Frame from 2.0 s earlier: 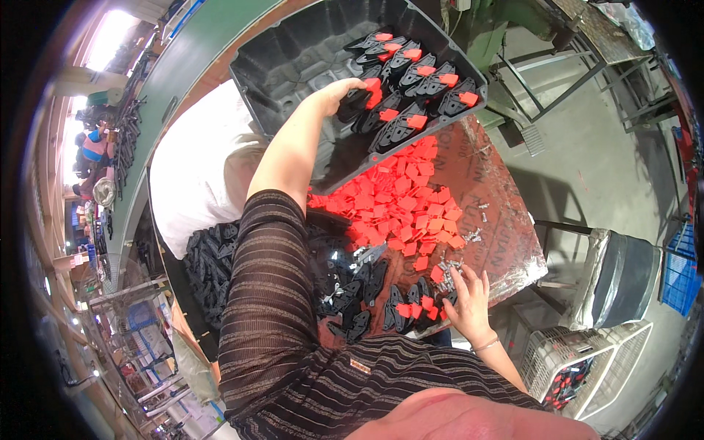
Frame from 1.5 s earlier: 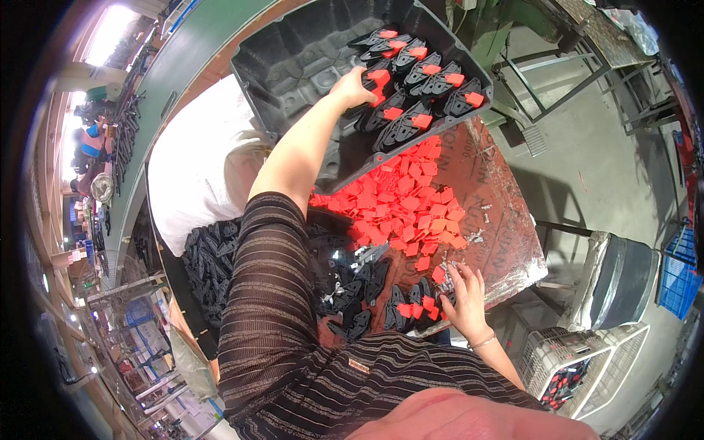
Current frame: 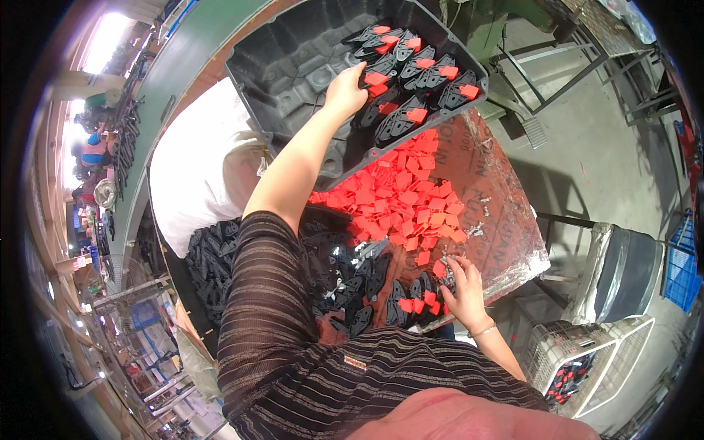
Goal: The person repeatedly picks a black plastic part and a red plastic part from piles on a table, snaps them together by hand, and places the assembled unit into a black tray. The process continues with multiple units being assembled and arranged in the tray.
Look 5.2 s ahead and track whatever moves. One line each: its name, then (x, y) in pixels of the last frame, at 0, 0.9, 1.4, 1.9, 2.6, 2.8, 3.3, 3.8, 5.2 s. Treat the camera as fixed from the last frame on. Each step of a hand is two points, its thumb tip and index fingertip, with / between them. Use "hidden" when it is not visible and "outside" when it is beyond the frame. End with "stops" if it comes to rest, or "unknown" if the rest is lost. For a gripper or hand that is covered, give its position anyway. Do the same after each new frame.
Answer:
bunch of black-and-red assembled units: (418, 304) (418, 304) (426, 294) (417, 288) (412, 302) (412, 305) (407, 297) (407, 291) (409, 290)
left hand: (363, 89)/(364, 63) (384, 220)/(385, 199) (405, 308)/(389, 286) (414, 301)/(403, 281) (399, 312)/(400, 290) (403, 315)/(402, 290) (401, 301)/(410, 296) (402, 302)/(413, 292) (403, 304)/(399, 269)
right hand: (447, 288)/(453, 258) (456, 299)/(467, 280) (449, 294)/(466, 292) (427, 287)/(439, 285) (433, 306)/(436, 297) (416, 310)/(420, 298) (406, 308)/(416, 289) (404, 306)/(425, 275) (417, 305)/(419, 274)

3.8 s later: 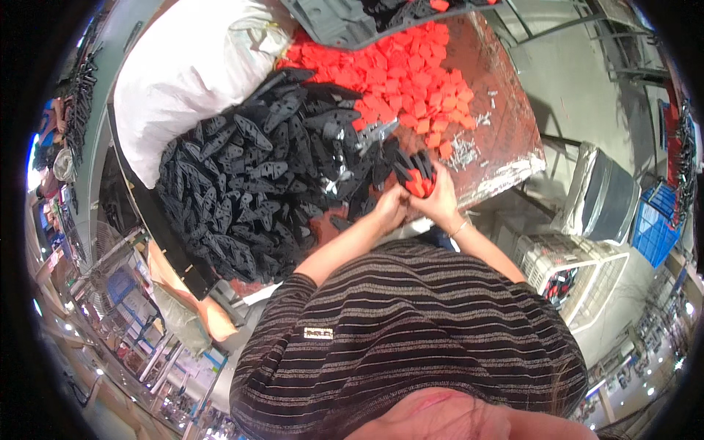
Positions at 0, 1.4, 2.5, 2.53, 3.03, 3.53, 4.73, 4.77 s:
left hand: (408, 192)/(418, 182) (410, 194)/(405, 156) (409, 187)/(414, 144) (409, 187)/(415, 144) (409, 188)/(430, 154) (413, 179)/(428, 155) (411, 170)/(423, 167) (411, 174)/(426, 169)
right hand: (412, 196)/(432, 162) (422, 197)/(427, 161) (413, 191)/(421, 153) (413, 191)/(421, 153) (417, 192)/(430, 156) (425, 201)/(457, 167) (445, 176)/(427, 170) (443, 174)/(422, 173)

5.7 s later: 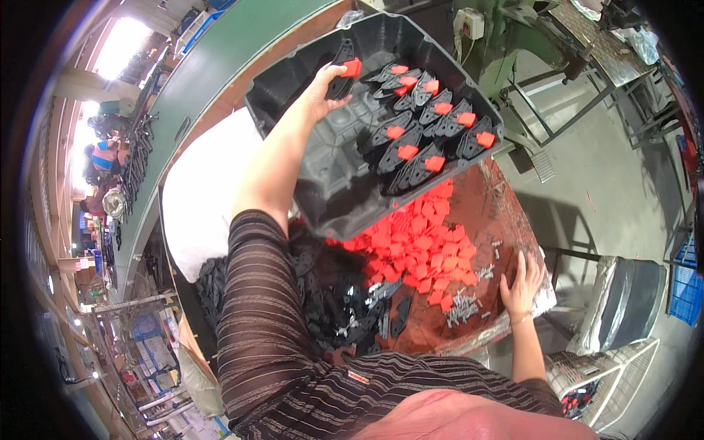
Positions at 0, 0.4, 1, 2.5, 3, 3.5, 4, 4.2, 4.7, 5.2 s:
bunch of black-and-red assembled units: (343, 70) (374, 55) (374, 58) (398, 66) (396, 61) (390, 62) (390, 62) hidden hidden hidden
small metal spring: hidden hidden hidden hidden hidden hidden hidden hidden (497, 244) (461, 298)
left hand: (342, 66)/(345, 71) (373, 49)/(369, 54) (378, 52)/(364, 40) (396, 73)/(394, 51) (393, 70)/(390, 49) (404, 89)/(402, 69) (414, 111)/(411, 82) (422, 287)/(431, 271) (398, 363)/(403, 348) (399, 375)/(404, 362)
right hand: (506, 276)/(523, 252) (505, 284)/(519, 264) (507, 284)/(519, 265) (505, 283)/(520, 265) (505, 283)/(519, 264) (505, 283)/(519, 264) (504, 277)/(518, 260) (504, 275)/(518, 259) (499, 246)/(501, 238) (501, 249)/(505, 244)

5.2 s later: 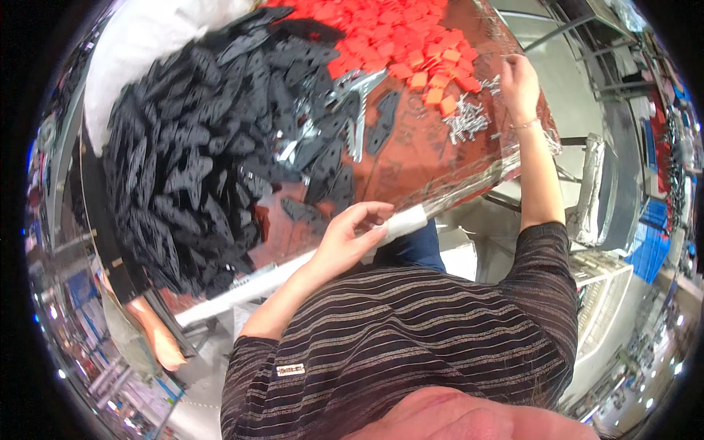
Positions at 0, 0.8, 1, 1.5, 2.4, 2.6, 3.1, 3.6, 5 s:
black plastic plate: (382, 122) (382, 122) (382, 122) (382, 122) (382, 122) (382, 122) (382, 122) (385, 115) (363, 201)
small metal spring: (460, 116) (382, 223) (399, 194) (407, 165) (425, 129) (424, 128) (425, 122) (432, 120) (372, 200)
left hand: (382, 232)/(388, 207) (374, 225)/(377, 214) (395, 189)/(393, 192) (405, 168)/(404, 177) (421, 132)/(411, 141) (421, 124)/(414, 136) (420, 122)/(416, 129) (401, 121)/(385, 101) (364, 200)/(365, 184)
right hand: (504, 62)/(507, 59) (385, 224)/(384, 227) (404, 191)/(402, 192) (410, 166)/(414, 161) (430, 131)/(435, 129) (430, 130)/(436, 128) (430, 127)/(437, 126) (440, 120)/(442, 117) (376, 203)/(377, 199)

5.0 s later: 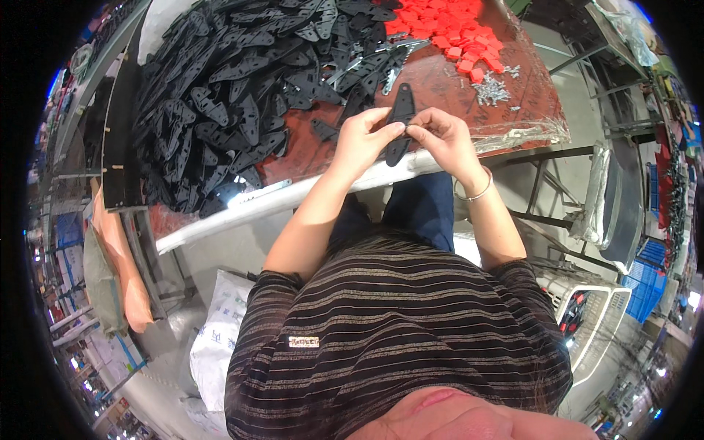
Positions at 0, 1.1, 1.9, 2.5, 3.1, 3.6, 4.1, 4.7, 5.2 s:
black plastic plate: (399, 123) (354, 117) (351, 139) (353, 136) (348, 133) (354, 127) (374, 135) (392, 130) (431, 103)
red plastic clip: hidden (408, 115) (387, 136) (390, 132) (382, 136) (388, 131) (403, 152) (408, 144) (450, 117)
small metal spring: (406, 128) (369, 110) (370, 131) (375, 131) hidden hidden hidden hidden hidden
left hand: (399, 126)/(401, 116) (356, 122)/(361, 109) (356, 133)/(342, 109) (360, 131)/(359, 112) (369, 132)/(364, 115) (379, 136)/(366, 109) (403, 153)/(387, 116) (414, 152)/(402, 120) (397, 149)/(386, 122)
right hand: (410, 130)/(411, 129) (412, 106)/(403, 99) (391, 134)/(395, 127) (391, 135)/(395, 127) (384, 140)/(388, 131) (387, 132)/(394, 120) (406, 107)/(383, 95) (410, 105)/(402, 105) (460, 87)/(469, 83)

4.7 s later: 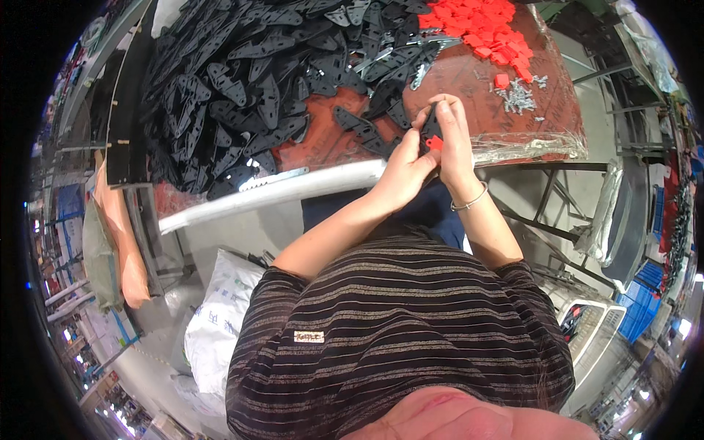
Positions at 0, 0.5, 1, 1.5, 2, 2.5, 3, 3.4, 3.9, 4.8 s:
black plastic plate: (429, 132) (473, 109) stops
red plastic clip: (435, 144) (478, 121) stops
black plastic plate: hidden (418, 131) (401, 114) (394, 118) (402, 115) (405, 116) (395, 115) (393, 116) (389, 126) (394, 115)
small metal spring: hidden hidden (474, 76) (408, 121) (412, 119) (414, 119) (408, 114) (409, 114) (404, 125) hidden
red plastic clip: (502, 80) (502, 80) (502, 80) (502, 80) (502, 80) (502, 80) (501, 75) (431, 114) (422, 130) (427, 124)
left hand: (438, 152)/(429, 118) (420, 146)/(412, 117) (392, 114)/(399, 103) (394, 120)/(401, 111) (402, 122)/(408, 113) (410, 126)/(413, 119) (397, 120)/(401, 110) (398, 122)/(400, 112) (401, 129)/(401, 119) (414, 130)/(408, 125)
right hand: (440, 104)/(432, 103) (487, 91)/(496, 87) (481, 79)/(478, 75) (416, 126)/(416, 120) (420, 125)/(423, 121) (419, 125)/(420, 120) (508, 80)/(502, 67) (423, 129)/(432, 109) (415, 144)/(424, 121) (425, 135)/(427, 117)

